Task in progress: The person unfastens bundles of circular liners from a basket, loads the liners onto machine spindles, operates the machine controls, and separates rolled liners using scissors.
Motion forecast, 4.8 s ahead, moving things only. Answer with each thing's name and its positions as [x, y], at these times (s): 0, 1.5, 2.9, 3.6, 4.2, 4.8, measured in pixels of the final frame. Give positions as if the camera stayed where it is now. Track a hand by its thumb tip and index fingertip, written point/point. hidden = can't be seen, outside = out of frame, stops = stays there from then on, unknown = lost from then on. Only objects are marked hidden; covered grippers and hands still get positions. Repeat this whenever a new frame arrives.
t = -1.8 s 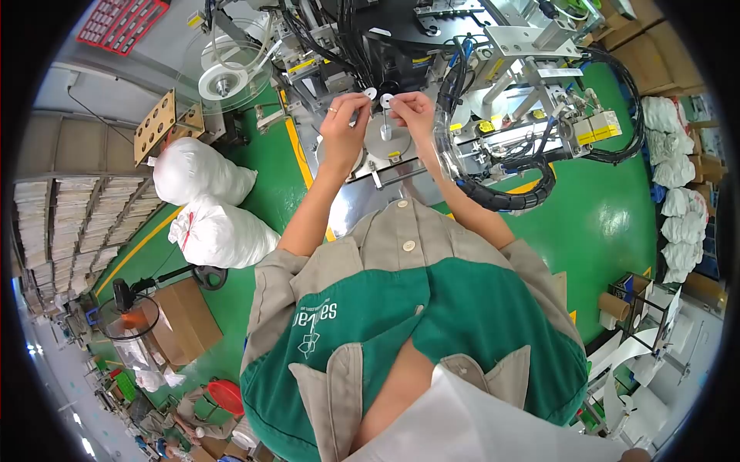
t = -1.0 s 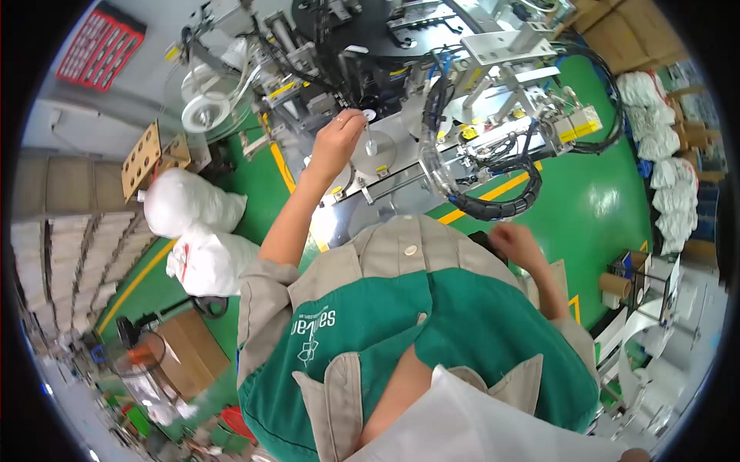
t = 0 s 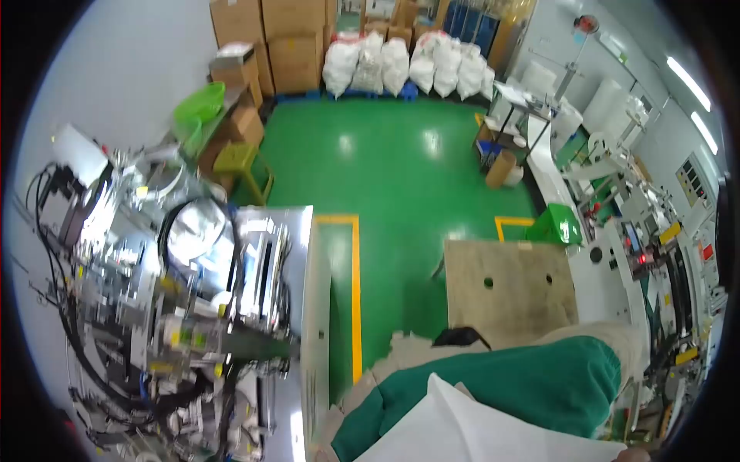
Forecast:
left hand: [321, 367]/[320, 364] [327, 145]/[326, 146] [262, 124]/[263, 125] [190, 54]/[188, 57] [183, 143]/[182, 143] [183, 146]/[183, 147]
right hand: [485, 360]/[488, 360] [476, 184]/[479, 187] [285, 68]/[284, 69] [207, 43]/[205, 45] [183, 142]/[182, 142] [184, 135]/[185, 135]

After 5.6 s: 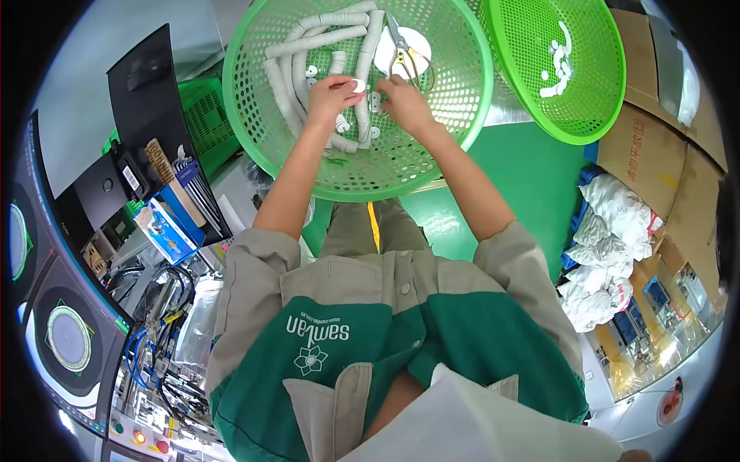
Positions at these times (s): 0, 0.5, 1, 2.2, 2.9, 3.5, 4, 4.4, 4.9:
small stack of white circular liners: [358, 85] [351, 94] [350, 93] hidden hidden [341, 104] [346, 106] [345, 104] [340, 103]
left hand: [356, 82]/[355, 80] [348, 91]/[348, 88] [347, 89]/[351, 85] [275, 254]/[314, 246] [348, 305]/[375, 284] [330, 96]/[345, 88] [338, 100]/[349, 90] [342, 103]/[341, 90] [336, 100]/[342, 95]
right hand: [382, 102]/[383, 89] [379, 96]/[382, 89] [388, 110]/[392, 100] [385, 88]/[402, 82] [390, 88]/[401, 83] [396, 86]/[398, 84] [363, 99]/[366, 97] [353, 100]/[355, 92] [356, 102]/[353, 96]

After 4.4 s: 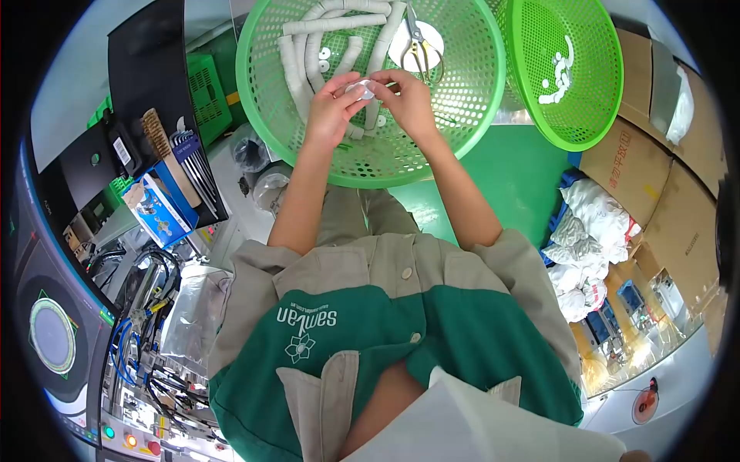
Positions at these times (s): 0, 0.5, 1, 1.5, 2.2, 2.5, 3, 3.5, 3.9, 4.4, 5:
small stack of white circular liners: [363, 90] [359, 88] [362, 94] [358, 89] [356, 78] [353, 78] [356, 79] [361, 81] [358, 85] [300, 85] [301, 82]
left hand: [360, 88]/[358, 75] [354, 84]/[359, 80] [354, 82]/[365, 81] [345, 84]/[358, 72] [346, 75]/[356, 59] [344, 74]/[351, 60] [343, 75]/[351, 63] [347, 73]/[358, 63] [342, 74]/[357, 66] [289, 85]/[293, 64] [294, 79]/[296, 65]
right hand: [373, 87]/[375, 79] [377, 89]/[375, 83] [372, 80]/[373, 71] [370, 87]/[372, 83] [361, 88]/[365, 78] [367, 89]/[371, 77] [361, 91]/[368, 78] [364, 89]/[373, 80] [370, 89]/[373, 81] [325, 68]/[323, 56] [332, 57]/[333, 45]

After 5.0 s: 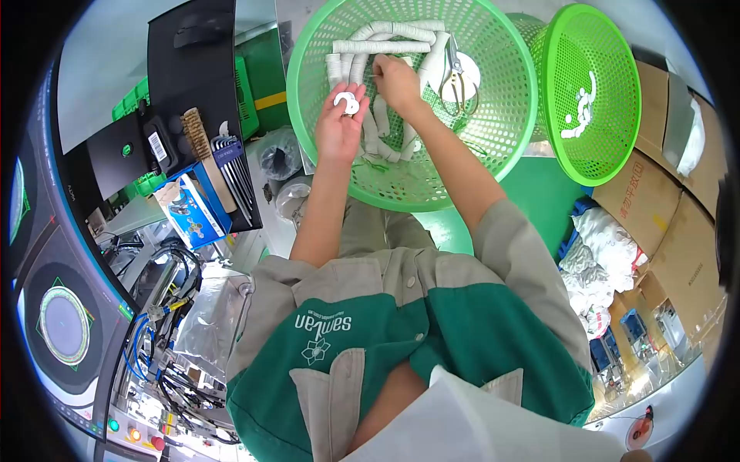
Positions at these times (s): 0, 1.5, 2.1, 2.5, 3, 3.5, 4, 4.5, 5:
small stack of white circular liners: [348, 103] [361, 116] [374, 120] [342, 123] [404, 126] [658, 218] [451, 337] [348, 414] [332, 422]
small stack of white circular liners: hidden hidden hidden hidden hidden hidden [417, 283] [346, 401] [332, 420]
left hand: [343, 99]/[344, 84] [353, 104]/[363, 94] [366, 111]/[377, 100] [337, 112]/[345, 99] [385, 124]/[396, 111] [374, 103]/[373, 102] [399, 278]/[429, 260] [333, 408]/[334, 400] [329, 423]/[322, 420]
right hand: [377, 80]/[379, 68] [424, 147]/[425, 140] [411, 131]/[407, 118] [387, 137]/[383, 120] [402, 139]/[402, 117] [655, 232]/[656, 201] [457, 334]/[461, 338] [354, 413]/[347, 414] [331, 424]/[326, 421]

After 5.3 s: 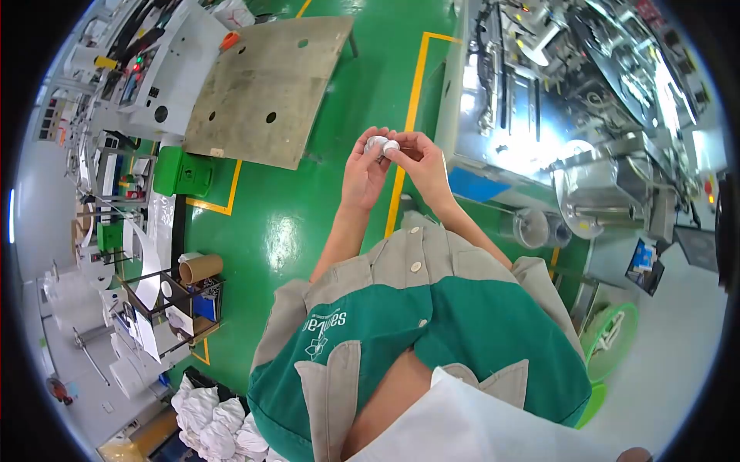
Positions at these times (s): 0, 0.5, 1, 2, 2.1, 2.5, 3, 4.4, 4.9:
small stack of white circular liners: [391, 148] [346, 27] outside outside outside outside outside outside outside
small stack of white circular liners: [375, 146] [332, 30] outside outside outside outside outside outside outside
left hand: [358, 152]/[356, 140] [333, 26]/[332, 23] outside outside outside outside outside outside outside
right hand: [377, 161]/[379, 150] [347, 26]/[347, 24] outside outside outside outside outside outside outside

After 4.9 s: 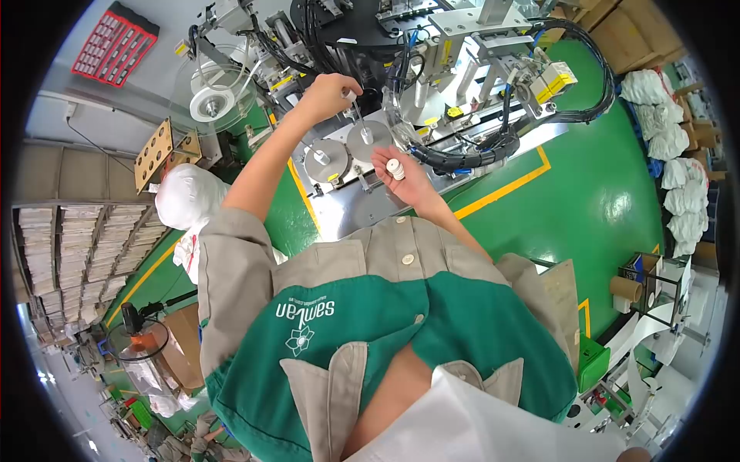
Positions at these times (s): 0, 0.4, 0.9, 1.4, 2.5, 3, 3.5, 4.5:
small stack of white circular liners: [395, 169] [397, 165] [379, 155] [349, 160] [290, 132] hidden hidden hidden
left hand: [348, 105]/[357, 92] [353, 113]/[362, 98] [377, 161]/[380, 144] [338, 162]/[341, 153] [293, 142]/[299, 125] [343, 164]/[350, 136] unknown
right hand: [394, 149]/[378, 151] [399, 151]/[379, 143] [391, 132]/[366, 131] [346, 165]/[347, 144] [363, 184]/[359, 177] [587, 246]/[586, 236] unknown

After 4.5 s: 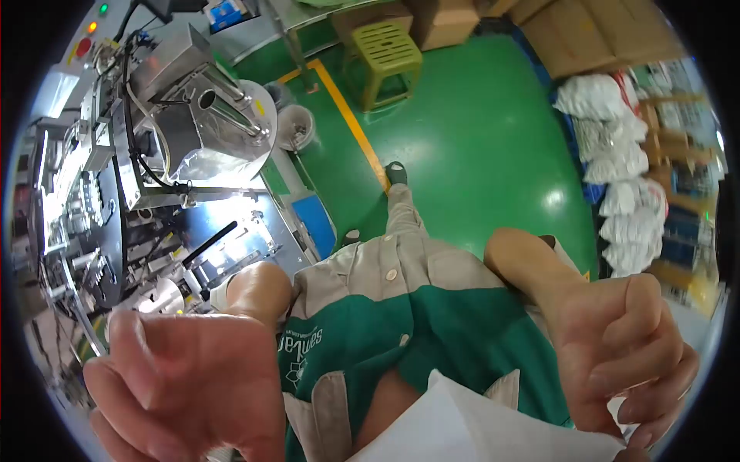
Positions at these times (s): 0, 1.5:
right hand: [614, 457]/[627, 449] outside

